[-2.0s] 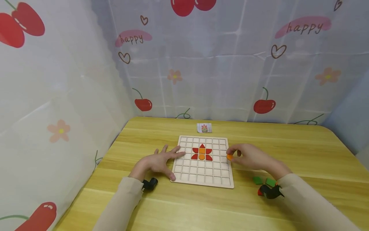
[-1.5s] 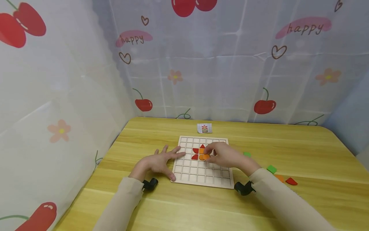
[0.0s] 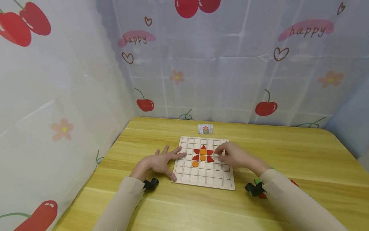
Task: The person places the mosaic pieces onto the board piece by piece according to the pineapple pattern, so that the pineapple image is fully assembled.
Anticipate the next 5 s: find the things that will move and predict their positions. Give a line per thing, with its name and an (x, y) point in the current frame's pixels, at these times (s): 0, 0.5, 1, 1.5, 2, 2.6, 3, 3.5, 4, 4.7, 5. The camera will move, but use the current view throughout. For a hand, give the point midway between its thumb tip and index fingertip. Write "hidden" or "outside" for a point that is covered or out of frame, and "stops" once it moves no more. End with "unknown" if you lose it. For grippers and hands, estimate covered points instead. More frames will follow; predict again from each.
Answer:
green square mosaic piece: (248, 156) (248, 156) (248, 156) (245, 155) (230, 154) (206, 161) (202, 164) stops
right hand: (218, 157) (246, 154) (250, 156) (246, 155) (231, 154) (208, 162) (206, 166) (212, 165) (233, 163) (272, 174) (278, 180)

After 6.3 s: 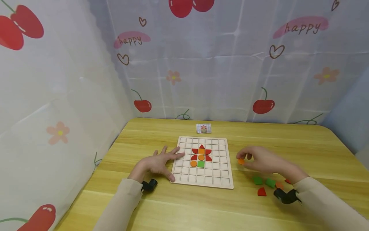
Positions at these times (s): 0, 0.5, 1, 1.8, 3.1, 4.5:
orange round mosaic piece: (242, 162) (215, 162) (208, 164) stops
green square mosaic piece: (271, 168) (271, 168) (271, 168) hidden (271, 168) (209, 161)
right hand: (241, 163) (215, 163) (209, 165) (222, 164) (269, 170) (209, 162)

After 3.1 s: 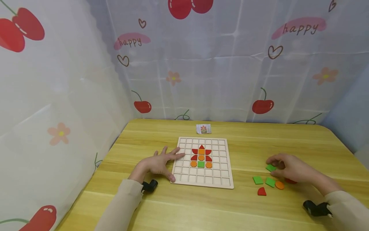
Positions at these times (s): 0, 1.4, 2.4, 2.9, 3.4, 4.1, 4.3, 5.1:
green square mosaic piece: (271, 167) (209, 161) (193, 170) stops
right hand: (269, 170) (209, 162) (194, 172) (200, 172) (226, 166) (267, 176) (274, 182) (279, 188)

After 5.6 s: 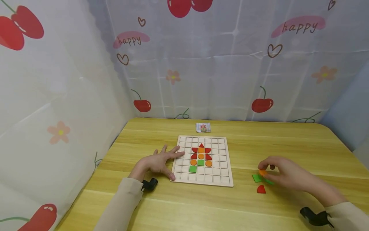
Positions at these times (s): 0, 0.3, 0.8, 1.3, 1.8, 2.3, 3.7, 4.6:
orange round mosaic piece: (263, 173) (244, 167) (217, 165) (202, 169) stops
green square mosaic piece: (269, 182) (269, 182) (269, 182) (269, 182) (269, 182) (269, 182) (270, 179) (251, 166)
right hand: (262, 174) (244, 168) (218, 166) (202, 170) (201, 172) (208, 169) (267, 180) (251, 168)

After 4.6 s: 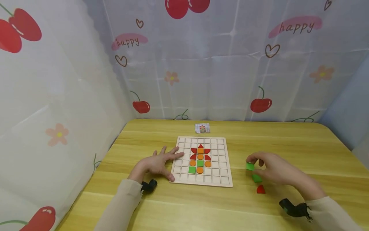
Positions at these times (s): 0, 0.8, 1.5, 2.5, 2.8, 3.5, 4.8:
green square mosaic piece: (250, 166) (213, 166) (208, 171) stops
red quarter-circle mosaic piece: (288, 178) (288, 178) (288, 178) hidden hidden (289, 178) (239, 161)
right hand: (250, 168) (214, 166) (211, 172) (249, 169) (271, 170) (291, 178) (242, 164)

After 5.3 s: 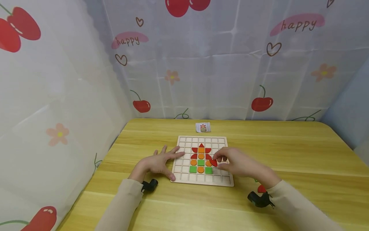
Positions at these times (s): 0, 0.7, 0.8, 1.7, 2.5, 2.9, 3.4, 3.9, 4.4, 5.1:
red quarter-circle mosaic piece: (213, 162) (194, 174) stops
green square mosaic piece: (258, 178) (258, 178) (258, 178) (258, 178) (258, 178) (258, 178) (258, 178) (258, 177) (258, 177) (236, 167)
right hand: (217, 165) (197, 175) (197, 176) (196, 178) (198, 178) (219, 172) (250, 172) (260, 178) (260, 177) (238, 167)

